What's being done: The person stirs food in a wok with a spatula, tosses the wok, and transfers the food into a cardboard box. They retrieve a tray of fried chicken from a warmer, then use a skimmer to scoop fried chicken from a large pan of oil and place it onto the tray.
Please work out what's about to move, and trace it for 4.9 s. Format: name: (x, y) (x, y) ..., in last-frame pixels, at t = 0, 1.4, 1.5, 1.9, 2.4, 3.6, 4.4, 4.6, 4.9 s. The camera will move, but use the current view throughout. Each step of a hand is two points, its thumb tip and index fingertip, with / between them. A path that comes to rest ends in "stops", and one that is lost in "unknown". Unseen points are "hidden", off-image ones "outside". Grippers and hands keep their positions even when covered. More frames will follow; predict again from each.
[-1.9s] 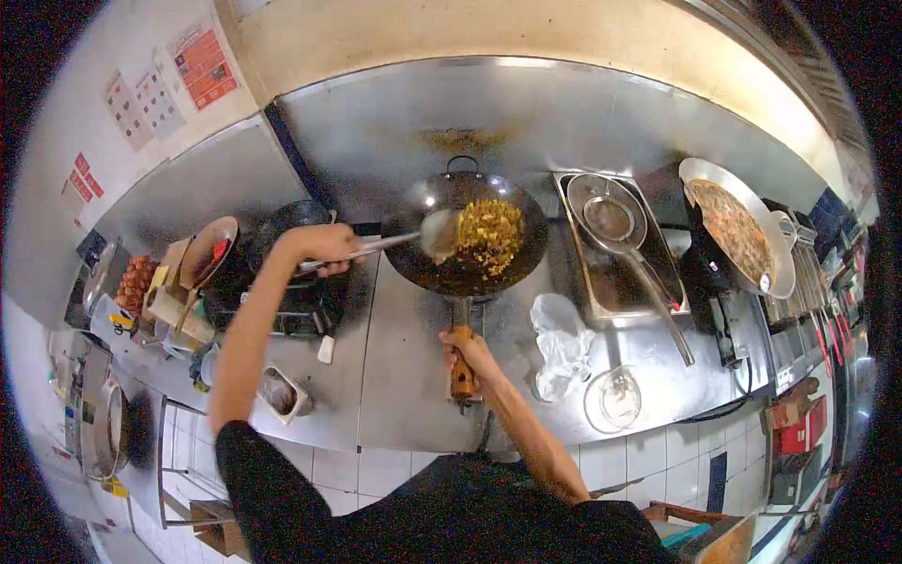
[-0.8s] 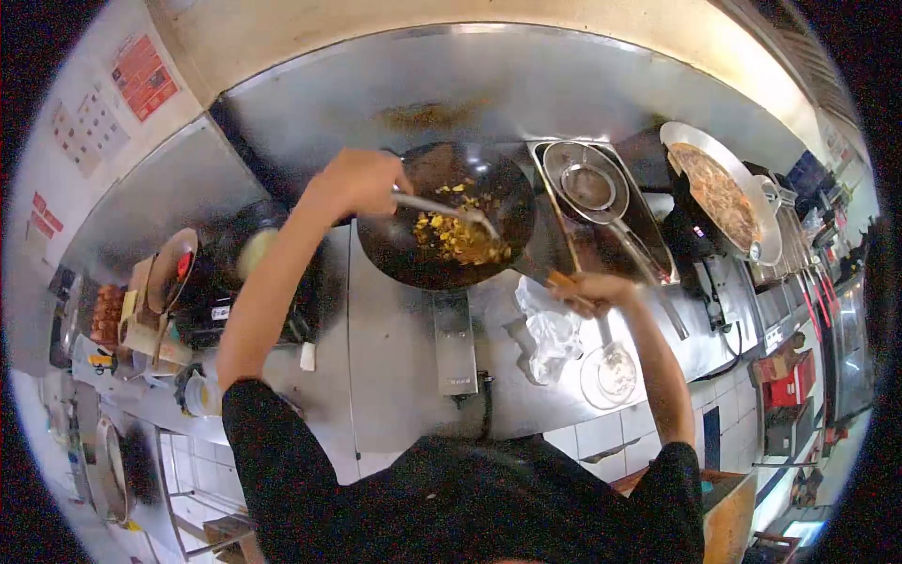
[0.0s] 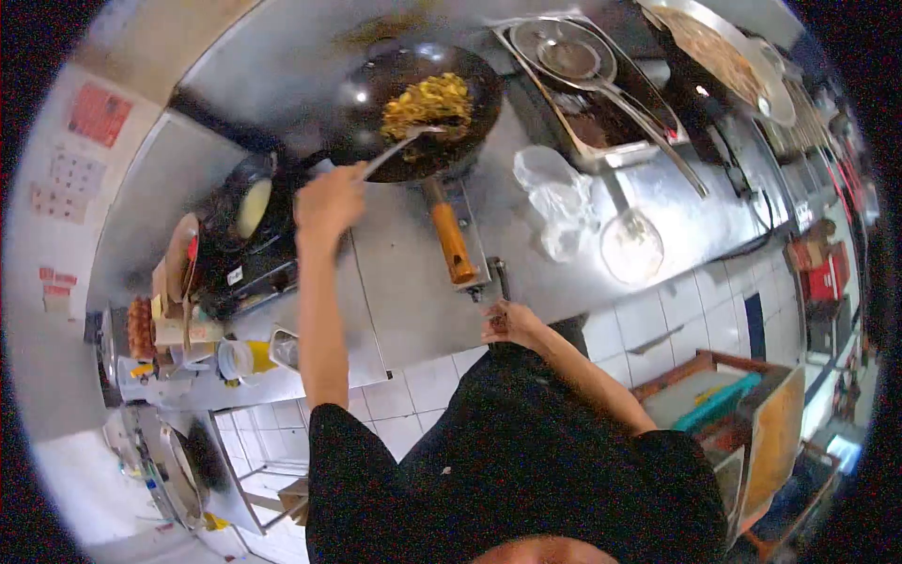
long metal spatula: (388, 154) (373, 185) (363, 181) (335, 190) (360, 133) (353, 141) (348, 141) (367, 143) (364, 141)
left hand: (354, 185)/(362, 165) (363, 222)/(365, 198) (349, 215)/(353, 192) (323, 217)/(326, 200) (336, 169)/(341, 154) (326, 172)/(333, 154) (325, 160)/(336, 144) (332, 162)/(345, 146) (330, 165)/(344, 146)
right hand: (494, 291)/(477, 308) (465, 300)/(478, 304) (468, 300)/(483, 304) (419, 233)/(425, 243) (392, 253)/(401, 261) (346, 261)/(355, 264) (364, 266)/(374, 266) (364, 265)/(373, 267) (361, 264)/(367, 269)

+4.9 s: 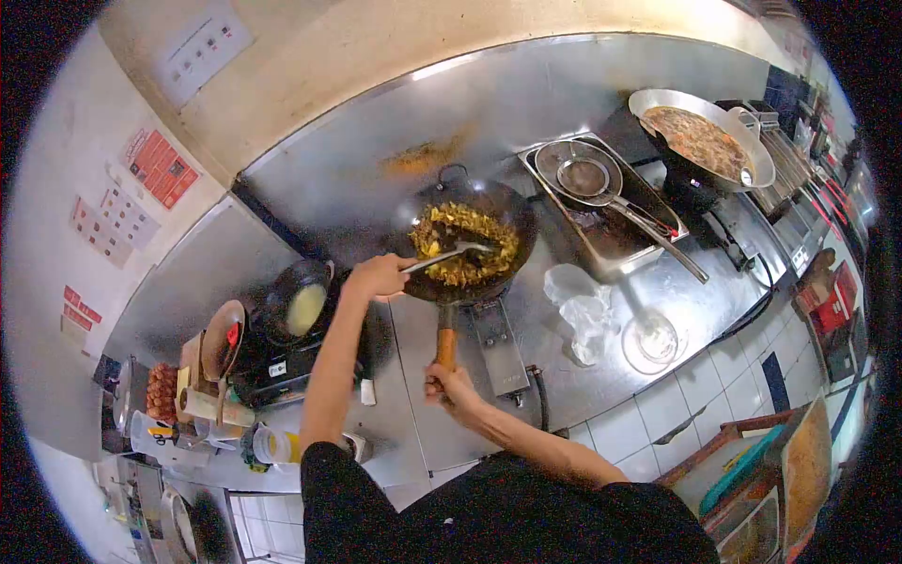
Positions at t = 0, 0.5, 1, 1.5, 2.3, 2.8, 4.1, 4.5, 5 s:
long metal spatula: (428, 262) (410, 254) (417, 267) (432, 254) (406, 254) (419, 269) (407, 264) (409, 252) (423, 272)
left hand: (400, 280)/(409, 265) (388, 276)/(404, 259) (381, 276)/(399, 262) (398, 273)/(410, 260) (388, 276)/(398, 263) (385, 280)/(397, 267) (388, 280)/(399, 265) stops

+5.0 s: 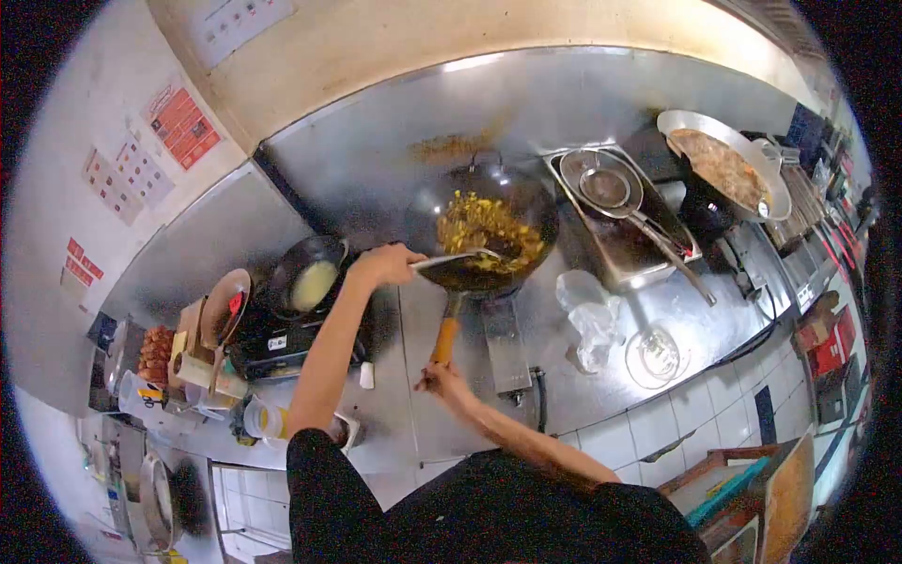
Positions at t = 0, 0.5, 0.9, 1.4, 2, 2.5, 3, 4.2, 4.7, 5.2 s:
long metal spatula: (443, 259) (437, 237) (447, 245) (427, 254) (442, 253) (447, 237) (425, 259) (411, 270) (435, 311) (378, 360)
left hand: (408, 269)/(423, 256) (413, 261)/(427, 245) (421, 265)/(431, 251) (399, 269)/(418, 254) (407, 266)/(422, 252) (417, 255)/(429, 243) (402, 274)/(416, 259) (419, 344)/(424, 360) (430, 382)/(435, 399) (391, 438)/(401, 449)
right hand: (427, 364)/(428, 368) (431, 366)/(431, 364) (432, 366)/(432, 369) (443, 365)/(443, 370) (438, 364)/(437, 371) (428, 363)/(426, 370) (432, 364)/(430, 374) (475, 347)/(469, 351) (474, 346)/(478, 351) (478, 402)/(479, 400)

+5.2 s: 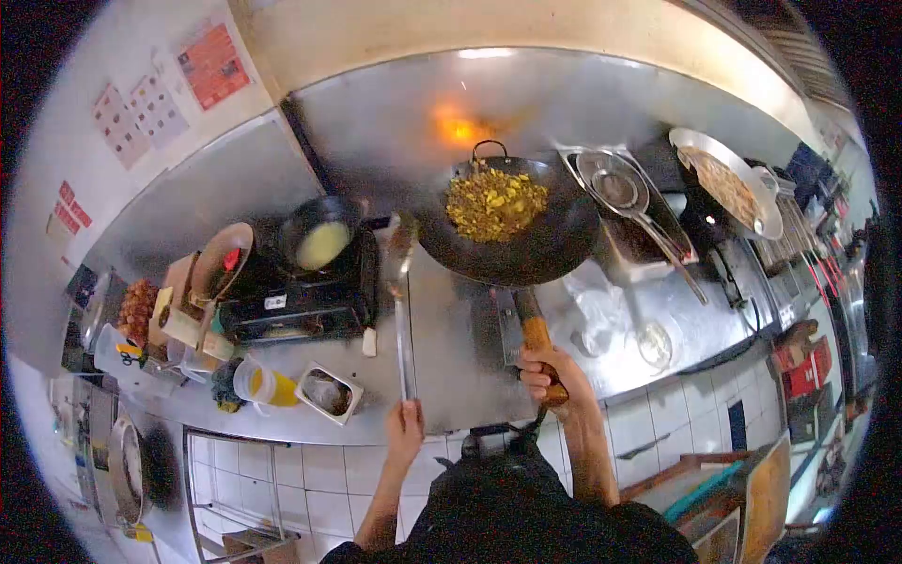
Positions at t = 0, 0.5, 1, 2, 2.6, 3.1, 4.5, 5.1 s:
black wok with wooden handle: (507, 223) (510, 217) (506, 221) (487, 205) (487, 205) (487, 205) (488, 197) (538, 265)
long metal spatula: (403, 317) (378, 339) (400, 355) (436, 213) (504, 227) (509, 214) (462, 271) (367, 322)
left hand: (412, 400)/(418, 414) (395, 411)/(404, 424) (414, 417)/(423, 430) (405, 241)/(415, 216) (473, 238)/(478, 227) (485, 229)/(489, 213) (457, 331)/(459, 348) (364, 408)/(376, 414)
right hand: (526, 354)/(525, 352) (510, 329)/(508, 347) (511, 362)/(514, 370) (518, 373)/(510, 382) (523, 373)/(524, 380) (520, 384)/(530, 382) (499, 296)/(506, 305) (462, 432)/(464, 443)

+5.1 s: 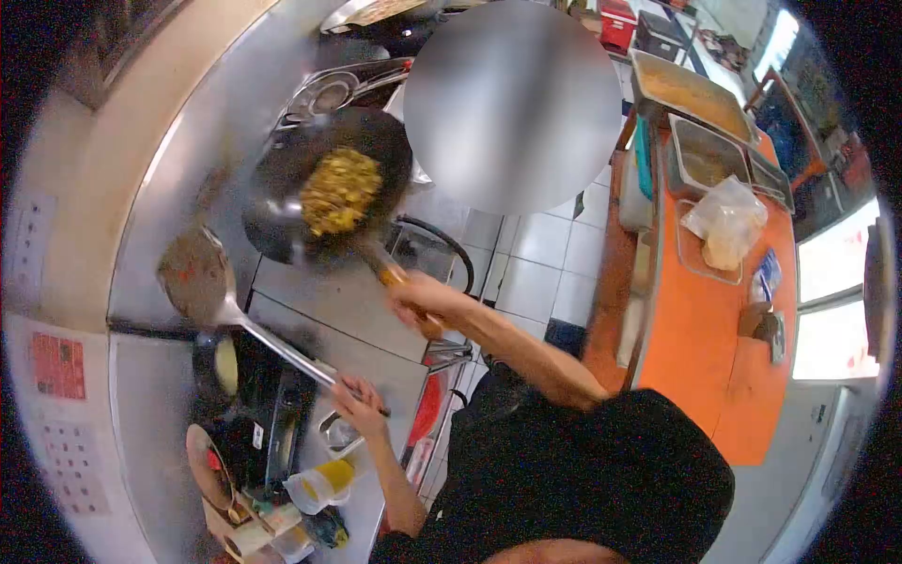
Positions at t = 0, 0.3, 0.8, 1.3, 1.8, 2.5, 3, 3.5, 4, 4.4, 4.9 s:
black wok with wooden handle: (330, 189) (516, 213) (611, 300) (616, 171) (597, 184) (633, 270) (668, 428) (684, 435) (683, 423) (674, 410) (699, 314)
long metal spatula: (261, 333) (391, 310) (496, 313) (466, 281) (469, 277) (523, 306) (635, 430) (696, 444) (650, 407) (646, 416) hidden
left hand: (334, 383)/(350, 378) (439, 398)/(443, 397) (494, 386)/(503, 397) (482, 351)/(491, 361) (476, 342)/(484, 351) (501, 373)/(502, 370) (610, 424)/(628, 415) (683, 433)/(688, 429) (632, 409)/(627, 407) (630, 430)/(620, 428) (537, 158)/(536, 153)
right hand: (387, 302)/(401, 306) (534, 373)/(539, 376) (586, 416)/(587, 422) (587, 332)/(585, 338) (585, 281)/(580, 294) (591, 429)/(595, 428) (590, 516)/(593, 515) (591, 515)/(593, 513) (590, 502)/(586, 511) (615, 468)/(611, 478) (735, 262)/(747, 265)

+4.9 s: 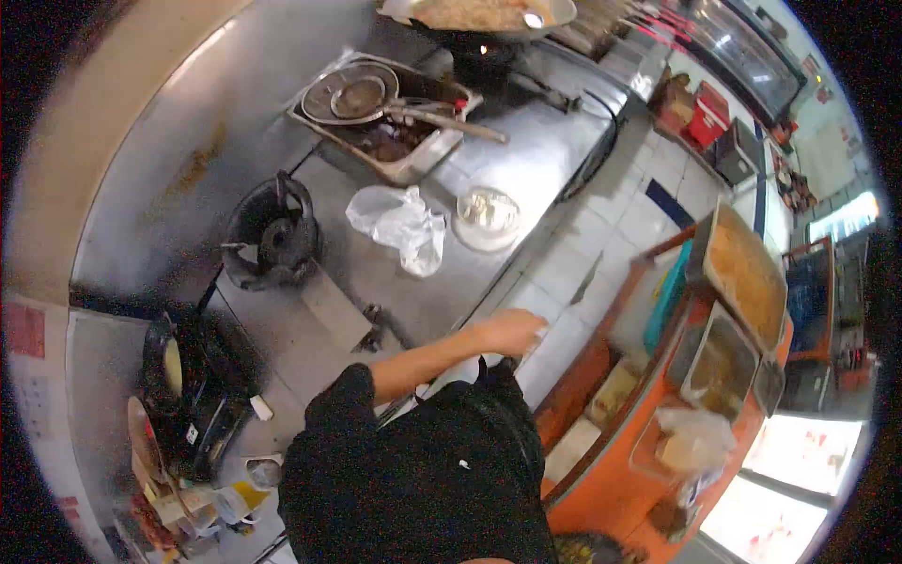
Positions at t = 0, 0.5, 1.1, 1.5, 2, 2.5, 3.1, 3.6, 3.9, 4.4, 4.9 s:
large mesh skimmer with thick handle: (395, 109) (395, 109) (394, 96) (378, 77) outside outside outside (580, 2) (558, 6) (551, 5) (537, 14)
small mesh strainer with wire handle: (361, 96) (362, 90) (370, 98) (394, 139) (380, 121) outside (450, 10) outside outside outside outside
batch of fried chicken pieces: (476, 13) (476, 13) (476, 13) (476, 13) (476, 13) (476, 13) (476, 13) (482, 13) (479, 8) outside outside
left hand: (541, 343)/(546, 327) (422, 95)/(409, 102) (401, 117)/(371, 122) (490, 179)/(501, 192) (460, 164)/(469, 181) outside/(441, 4) (480, 6)/(486, 8) outside/(495, 2) (483, 0)/(481, 8) (495, 3)/(488, 5) outside
right hand: (651, 532)/(662, 533) (563, 152)/(565, 150) (467, 128)/(476, 132) (520, 113)/(512, 111) (595, 10)/(598, 25) (613, 2)/(616, 9) outside outside outside/(615, 9) (607, 2)/(614, 11) (599, 13)/(602, 19)

